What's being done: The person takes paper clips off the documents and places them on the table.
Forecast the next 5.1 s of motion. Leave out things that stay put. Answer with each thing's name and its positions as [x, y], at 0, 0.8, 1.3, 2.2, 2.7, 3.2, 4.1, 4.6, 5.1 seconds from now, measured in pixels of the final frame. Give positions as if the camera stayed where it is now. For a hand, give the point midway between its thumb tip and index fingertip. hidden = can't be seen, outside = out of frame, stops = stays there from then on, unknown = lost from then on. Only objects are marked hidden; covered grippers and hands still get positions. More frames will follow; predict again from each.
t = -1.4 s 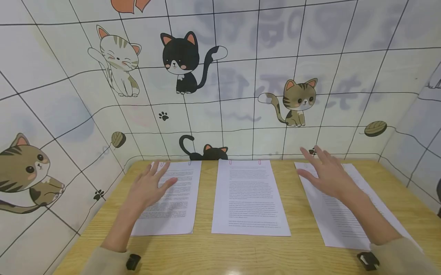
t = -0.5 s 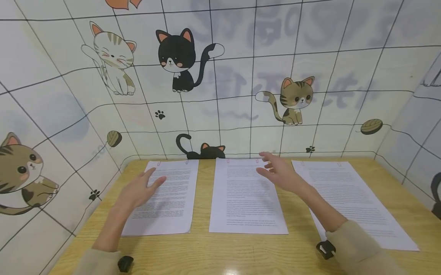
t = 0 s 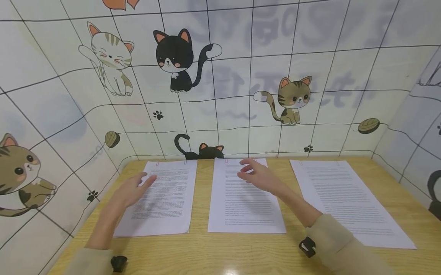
stack of printed white pages: [161, 196] [161, 196] [161, 196] [159, 199] [160, 195] [164, 188] [184, 179] [201, 180] [224, 184]
pink paper clip: [157, 163] [157, 163] [157, 163] [157, 163] [162, 154] [162, 144] [170, 129] [182, 128] [198, 132]
blue paper clip: [185, 162] [185, 162] [185, 162] [185, 162] [190, 161] [194, 149] [207, 129] [222, 127] [242, 129]
left hand: [152, 176] [139, 182] [137, 192] [138, 194] [143, 186] [144, 182] [160, 175] [177, 178] [196, 186]
right hand: [241, 170] [213, 182] [198, 189] [195, 190] [193, 190] [195, 181] [215, 165] [232, 164] [253, 169]

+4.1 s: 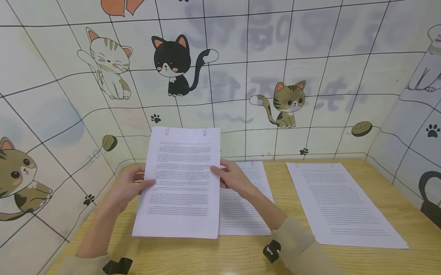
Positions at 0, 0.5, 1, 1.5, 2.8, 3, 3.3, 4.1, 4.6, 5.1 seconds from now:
stack of printed white pages: [181, 181] [199, 181] [221, 185] [240, 190] [254, 195] [255, 197] [256, 198] [257, 203] [256, 203] [260, 202]
pink paper clip: [167, 131] [180, 130] [196, 135] [213, 138] [223, 147] [223, 152] [221, 156] [218, 163] [217, 160] [201, 155]
blue paper clip: [205, 131] [219, 130] [238, 131] [257, 135] [272, 141] [271, 144] [269, 146] [267, 151] [267, 149] [270, 146]
left hand: [158, 177] [174, 180] [194, 188] [211, 193] [217, 169] [216, 162] [218, 158] [221, 162] [217, 157] [203, 150]
right hand: [212, 167] [229, 166] [249, 170] [269, 177] [283, 181] [283, 181] [284, 182] [284, 183] [283, 184] [287, 181]

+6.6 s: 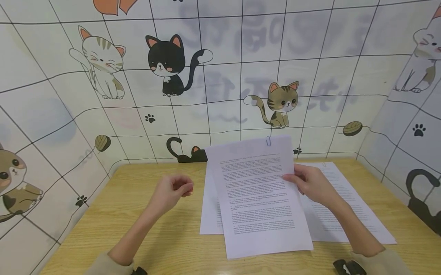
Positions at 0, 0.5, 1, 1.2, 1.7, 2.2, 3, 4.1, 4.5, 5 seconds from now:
stack of printed white pages: [258, 194] [258, 194] [257, 194] [257, 195] [258, 195] [257, 194] [255, 196] [252, 196] stops
blue paper clip: [269, 141] [268, 142] [267, 142] [267, 142] [267, 142] [267, 142] [266, 144] [265, 146] [264, 146] [261, 149]
left hand: [196, 187] [197, 198] [198, 211] [198, 215] [196, 217] [196, 212] [205, 190] [218, 168] [228, 159] [238, 151]
right hand: [285, 176] [286, 176] [285, 176] [285, 176] [285, 176] [285, 177] [283, 178] [281, 180] stops

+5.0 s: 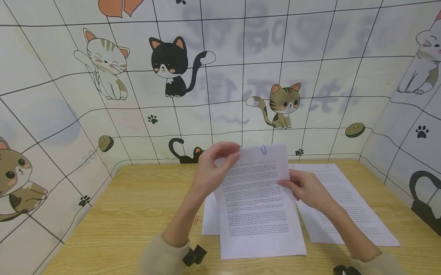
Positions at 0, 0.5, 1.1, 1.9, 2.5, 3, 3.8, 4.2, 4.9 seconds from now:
blue paper clip: [263, 150] [261, 151] [261, 152] [259, 147] [253, 148] [242, 159] [221, 179] [212, 186] [199, 198]
left hand: [242, 152] [254, 147] [264, 148] [261, 145] [254, 145] [244, 156] [225, 175] [217, 182] [205, 194]
right hand: [281, 182] [280, 182] [279, 182] [282, 180] [286, 177] stops

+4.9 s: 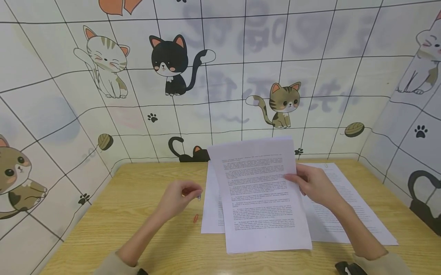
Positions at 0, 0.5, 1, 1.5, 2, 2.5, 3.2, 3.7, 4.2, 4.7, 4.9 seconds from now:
stack of printed white pages: [259, 192] [259, 193] [259, 193] [259, 193] [259, 193] [259, 192] [257, 190] [256, 187] [253, 183] [244, 179] [240, 177]
blue paper clip: [199, 196] [193, 205] [190, 212] [192, 217] stops
left hand: [204, 193] [198, 201] [195, 210] [194, 215] [194, 209] [202, 195] [217, 185] [222, 187] [221, 180] [215, 176] [210, 174]
right hand: [287, 175] [287, 175] [287, 175] [287, 175] [287, 175] [287, 174] [285, 174] [285, 174] [285, 171] [281, 180] [277, 179]

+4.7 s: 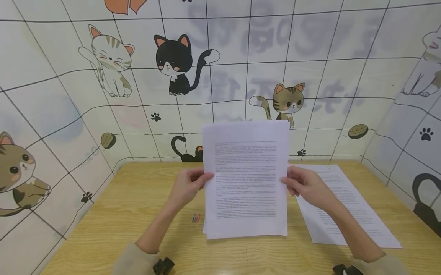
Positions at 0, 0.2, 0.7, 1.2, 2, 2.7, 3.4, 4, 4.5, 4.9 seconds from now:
stack of printed white pages: [246, 180] [242, 177] [229, 174] [209, 168] [180, 170] [162, 179] [155, 192] [152, 199] stops
left hand: [216, 176] [212, 174] [198, 172] [180, 171] [153, 167] [136, 174] [132, 183] [128, 191] [126, 190] [132, 186]
right hand: [283, 181] [279, 180] [266, 175] [246, 169] [216, 168] [197, 179] [190, 189] [186, 195] [188, 198] [189, 190]

